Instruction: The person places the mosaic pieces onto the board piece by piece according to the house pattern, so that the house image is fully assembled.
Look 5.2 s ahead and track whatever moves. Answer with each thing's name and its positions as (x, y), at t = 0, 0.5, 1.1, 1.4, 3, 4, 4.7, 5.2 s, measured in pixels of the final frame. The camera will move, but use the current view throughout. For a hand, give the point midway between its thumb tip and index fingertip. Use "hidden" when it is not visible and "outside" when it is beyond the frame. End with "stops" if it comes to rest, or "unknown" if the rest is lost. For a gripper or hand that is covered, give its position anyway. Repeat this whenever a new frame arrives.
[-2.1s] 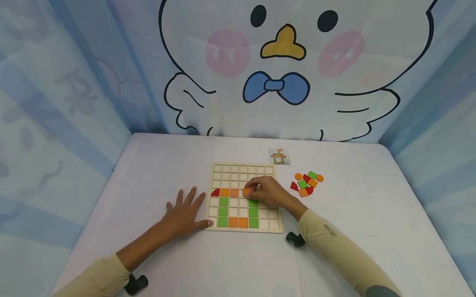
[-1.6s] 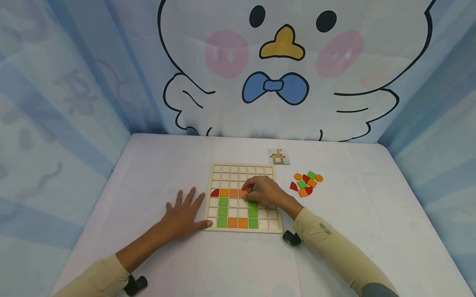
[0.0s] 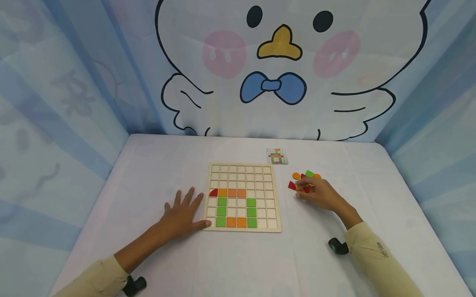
orange square tile: (301, 192) (301, 192) (302, 191) (302, 191) (284, 192) (263, 193) (252, 192) (251, 193)
right hand: (296, 190) (300, 191) (302, 191) (302, 191) (284, 193) (265, 193) (253, 193) (253, 194)

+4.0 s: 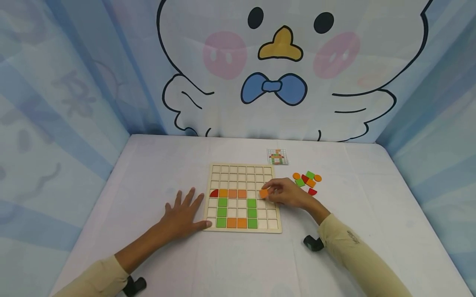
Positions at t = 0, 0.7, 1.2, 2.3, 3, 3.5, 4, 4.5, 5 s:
orange square tile: (264, 194) (252, 193) stops
right hand: (265, 194) (253, 194) (253, 194) (260, 192) (290, 187) (294, 185) (292, 186) stops

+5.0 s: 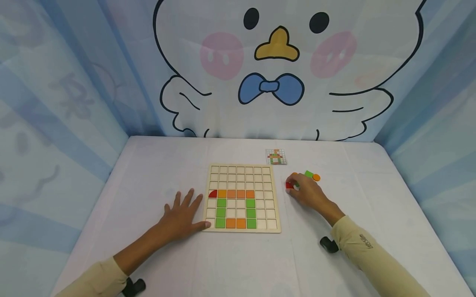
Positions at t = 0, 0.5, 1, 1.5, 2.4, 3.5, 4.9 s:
red quarter-circle tile: (289, 186) (287, 187) (284, 186) (277, 188) (261, 193) stops
right hand: (287, 186) (285, 189) (283, 187) (276, 189) (260, 195) stops

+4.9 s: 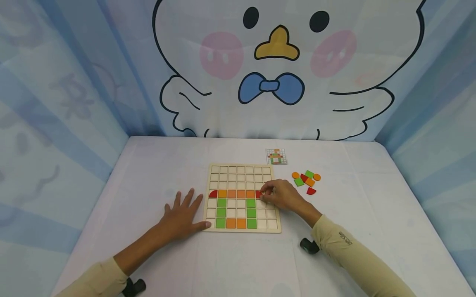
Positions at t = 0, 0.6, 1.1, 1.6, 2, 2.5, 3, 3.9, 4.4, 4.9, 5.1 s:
right hand: (262, 195) (267, 194) (287, 186) (302, 182) (309, 185) (311, 189) (310, 190) (311, 192) (312, 193) (306, 194) (301, 196)

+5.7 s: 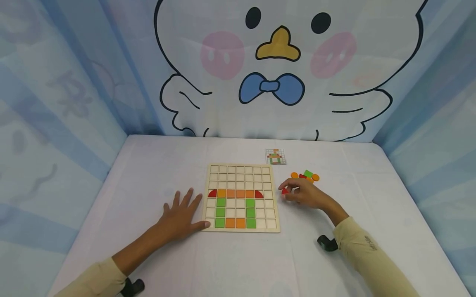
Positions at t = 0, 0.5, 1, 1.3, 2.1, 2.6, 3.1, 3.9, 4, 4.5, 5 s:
red quarter-circle tile: (286, 191) (268, 188) (254, 186) (241, 183) (222, 183) stops
right hand: (282, 194) (265, 190) (253, 187) (240, 185) (223, 184) (225, 184) (225, 184) (255, 177) (263, 177) (293, 181) (298, 182)

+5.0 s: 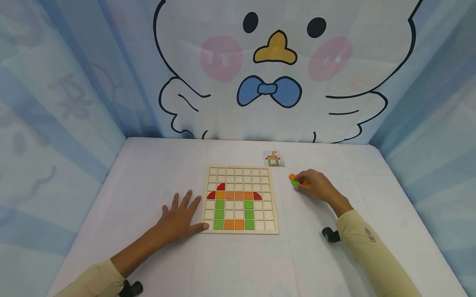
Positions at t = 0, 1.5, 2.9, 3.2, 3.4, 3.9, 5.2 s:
green square tile: (295, 183) (297, 186) (297, 191) (289, 190) (283, 190) (262, 185) (230, 186)
right hand: (296, 183) (294, 186) (294, 193) (288, 192) (281, 192) (262, 187) (232, 186)

